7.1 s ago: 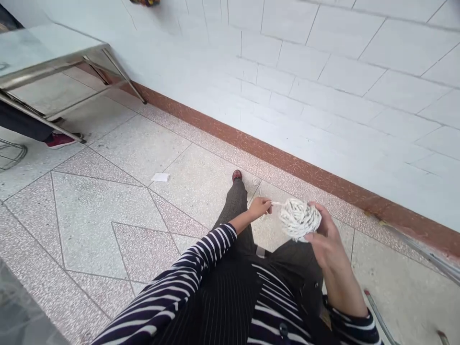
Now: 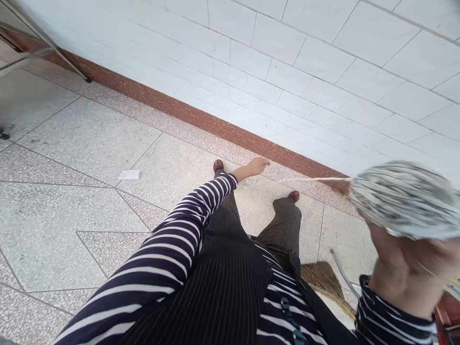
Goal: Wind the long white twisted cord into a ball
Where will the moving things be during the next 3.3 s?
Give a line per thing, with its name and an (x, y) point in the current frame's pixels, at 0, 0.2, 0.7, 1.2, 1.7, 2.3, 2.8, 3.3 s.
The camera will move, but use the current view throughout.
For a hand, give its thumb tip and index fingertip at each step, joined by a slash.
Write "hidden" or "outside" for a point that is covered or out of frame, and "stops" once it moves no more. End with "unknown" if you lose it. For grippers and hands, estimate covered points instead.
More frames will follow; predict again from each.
ball of white twisted cord: hidden (333, 180) (366, 183) (367, 202) (307, 192) (286, 199) (276, 211) (274, 225)
left hand: (266, 166)/(270, 166) (294, 170)/(299, 173) (267, 188)/(267, 193) (262, 164)/(268, 159) (288, 199)/(288, 207) (277, 197)/(277, 202) (275, 191)/(273, 196) (270, 208)/(274, 212)

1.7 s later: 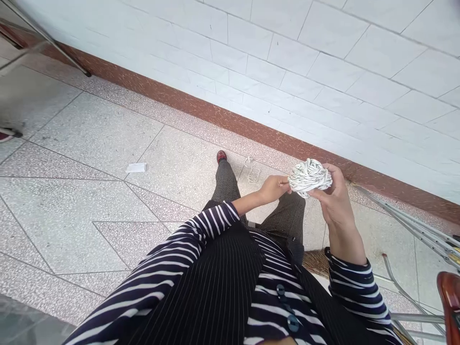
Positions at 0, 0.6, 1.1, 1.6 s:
ball of white twisted cord: (310, 178) (288, 186) (278, 199) (276, 212)
left hand: (291, 187)/(290, 195) (279, 185)/(279, 189) (277, 179)/(275, 184) (272, 196)/(276, 200)
right hand: (306, 190)/(321, 168) (283, 193)/(293, 180) (282, 208)/(283, 193) (278, 223)/(282, 189)

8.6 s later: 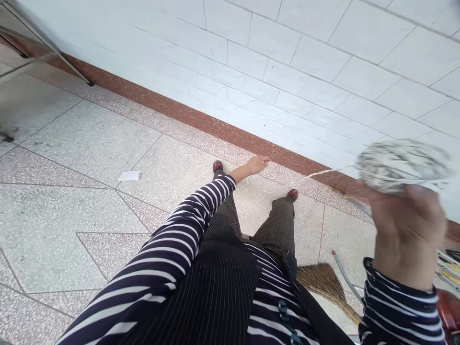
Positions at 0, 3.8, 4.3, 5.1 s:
ball of white twisted cord: (402, 169) (420, 228) (336, 195) (327, 180)
left hand: (269, 164)/(271, 163) (261, 130)/(268, 134) (284, 172)/(288, 171) (280, 185)/(278, 190)
right hand: (399, 186)/(417, 162) (450, 248)/outside (339, 209)/(342, 185) (334, 192)/(338, 167)

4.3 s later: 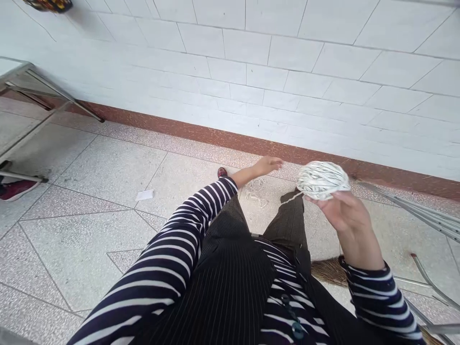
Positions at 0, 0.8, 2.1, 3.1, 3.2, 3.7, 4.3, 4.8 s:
ball of white twisted cord: (323, 180) (317, 168) (383, 191) (325, 183) (310, 181) (320, 174) (295, 169) (285, 179)
left hand: (279, 167)/(284, 165) (277, 180)/(277, 186) unknown
right hand: (327, 193)/(328, 169) (318, 177)/(321, 153) (408, 208)/(404, 171) (331, 199)/(338, 174) (320, 189)/(319, 163) (323, 183)/(325, 158) (287, 177)/(301, 158) (281, 183)/(292, 169)

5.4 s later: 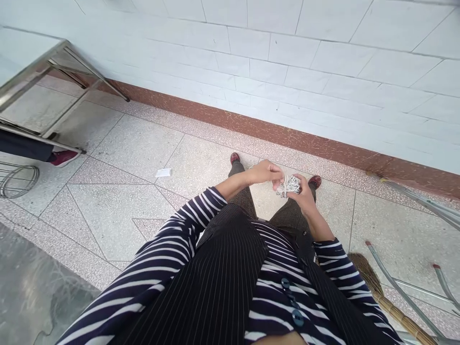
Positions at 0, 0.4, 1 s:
ball of white twisted cord: (289, 186) (285, 192) (324, 190)
right hand: (286, 192)/(292, 176) (292, 199)/(287, 181) (331, 201)/(319, 167)

